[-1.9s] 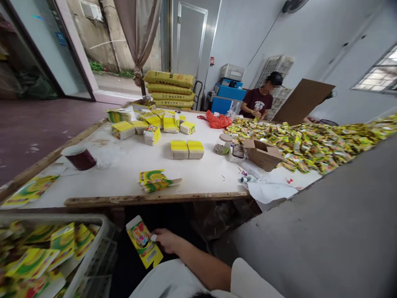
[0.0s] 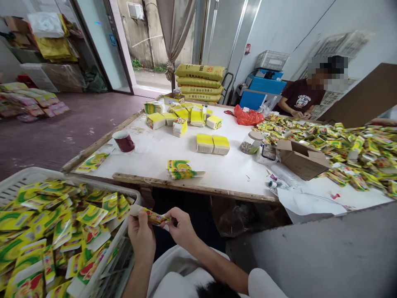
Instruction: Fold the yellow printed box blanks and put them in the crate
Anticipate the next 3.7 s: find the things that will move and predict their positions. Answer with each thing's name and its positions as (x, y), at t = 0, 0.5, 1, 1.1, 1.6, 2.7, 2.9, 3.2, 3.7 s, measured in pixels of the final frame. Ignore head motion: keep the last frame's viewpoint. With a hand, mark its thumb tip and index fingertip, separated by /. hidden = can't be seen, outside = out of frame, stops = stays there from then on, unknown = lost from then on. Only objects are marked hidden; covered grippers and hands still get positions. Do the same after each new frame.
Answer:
yellow printed box blank: (151, 217) (151, 213) (146, 218) (144, 219) (168, 215) (161, 213) (166, 215) (169, 217) (165, 217)
left hand: (144, 209)/(142, 211) (157, 206)/(156, 202) (153, 209)/(151, 210) (145, 211)/(139, 212) (174, 229)/(165, 205) (171, 218)/(151, 205) (171, 220)/(158, 210) (172, 222)/(164, 211) (168, 222)/(162, 211)
right hand: (164, 223)/(163, 222) (166, 227)/(163, 223) (157, 231)/(159, 223) (161, 228)/(160, 220) (173, 220)/(166, 225) (180, 209)/(167, 204) (174, 208)/(162, 208) (167, 213)/(162, 208) (172, 216)/(164, 203)

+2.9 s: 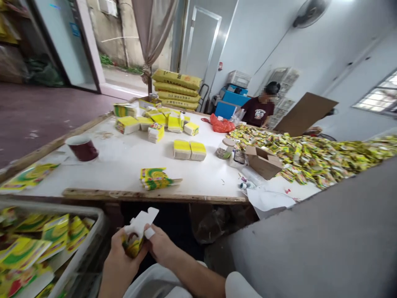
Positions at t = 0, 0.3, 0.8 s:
right hand: (146, 225)/(133, 226) (139, 231)/(132, 227) (144, 234)/(135, 220)

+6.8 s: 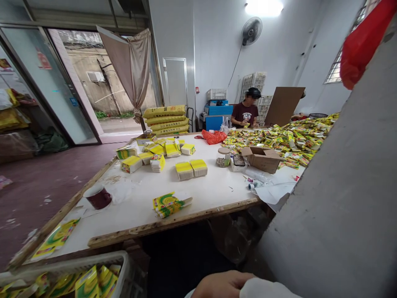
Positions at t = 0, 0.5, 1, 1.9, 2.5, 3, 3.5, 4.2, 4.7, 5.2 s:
stack of flat yellow box blanks: (170, 204) (170, 204) (172, 205) (174, 240) (183, 260) (180, 262) (171, 268) stops
yellow printed box blank: hidden hidden hidden hidden hidden hidden (164, 259) (156, 263) (154, 265) (170, 258)
left hand: outside (196, 241)/(196, 243) (153, 199)/(147, 207) (160, 246)/(157, 241) (175, 265)/(167, 261) (175, 267)/(166, 264) (143, 287)/(150, 254) (142, 274)/(152, 261) (134, 274)/(135, 263) (177, 278)/(160, 256)

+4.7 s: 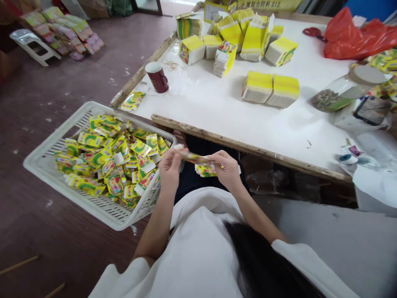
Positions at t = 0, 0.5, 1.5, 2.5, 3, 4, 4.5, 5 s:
stack of flat yellow box blanks: (208, 171) (208, 171) (208, 171) (208, 171) (212, 166) (217, 165) stops
yellow printed box blank: (194, 157) (207, 160) (207, 165) (201, 162) hidden hidden hidden hidden
yellow printed box blank: hidden hidden hidden hidden hidden (197, 166) (185, 163) (197, 160)
left hand: (179, 155)/(180, 147) (207, 174)/(198, 154) (205, 177)/(204, 160) (201, 170)/(194, 153) (192, 162)/(177, 154) (191, 161)/(192, 150) (177, 158)/(189, 157) (186, 158)/(190, 156)
right hand: (212, 160)/(204, 161) (215, 158)/(215, 147) (201, 162)/(196, 153) (204, 170)/(203, 153) (220, 173)/(222, 165) (207, 174)/(212, 169) (192, 183)/(196, 175) (209, 162)/(209, 163)

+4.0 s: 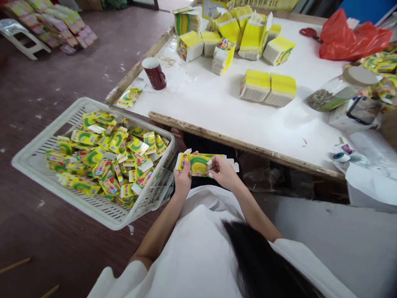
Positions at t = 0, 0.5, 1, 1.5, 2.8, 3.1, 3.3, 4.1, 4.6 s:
stack of flat yellow box blanks: (217, 163) (217, 163) (217, 163) (217, 163) (217, 163) (217, 163) (217, 163) (209, 165) (210, 165)
yellow printed box blank: (195, 165) (183, 162) (195, 158) (203, 163) (202, 162) (198, 163) (200, 163) hidden hidden
left hand: (189, 160)/(190, 149) (175, 156)/(187, 156) (185, 157)/(188, 154) (205, 175)/(199, 157) (202, 173)/(197, 153) (200, 173)/(196, 156) (199, 173)/(196, 155) (164, 152)/(156, 151) (178, 154)/(170, 152)
right hand: (206, 173)/(210, 167) (191, 181)/(195, 173) (207, 161)/(207, 161) (207, 162)/(208, 145) (207, 164)/(201, 148) (208, 165)/(198, 160) (208, 169)/(201, 166) (217, 171)/(220, 164) (218, 171)/(221, 164)

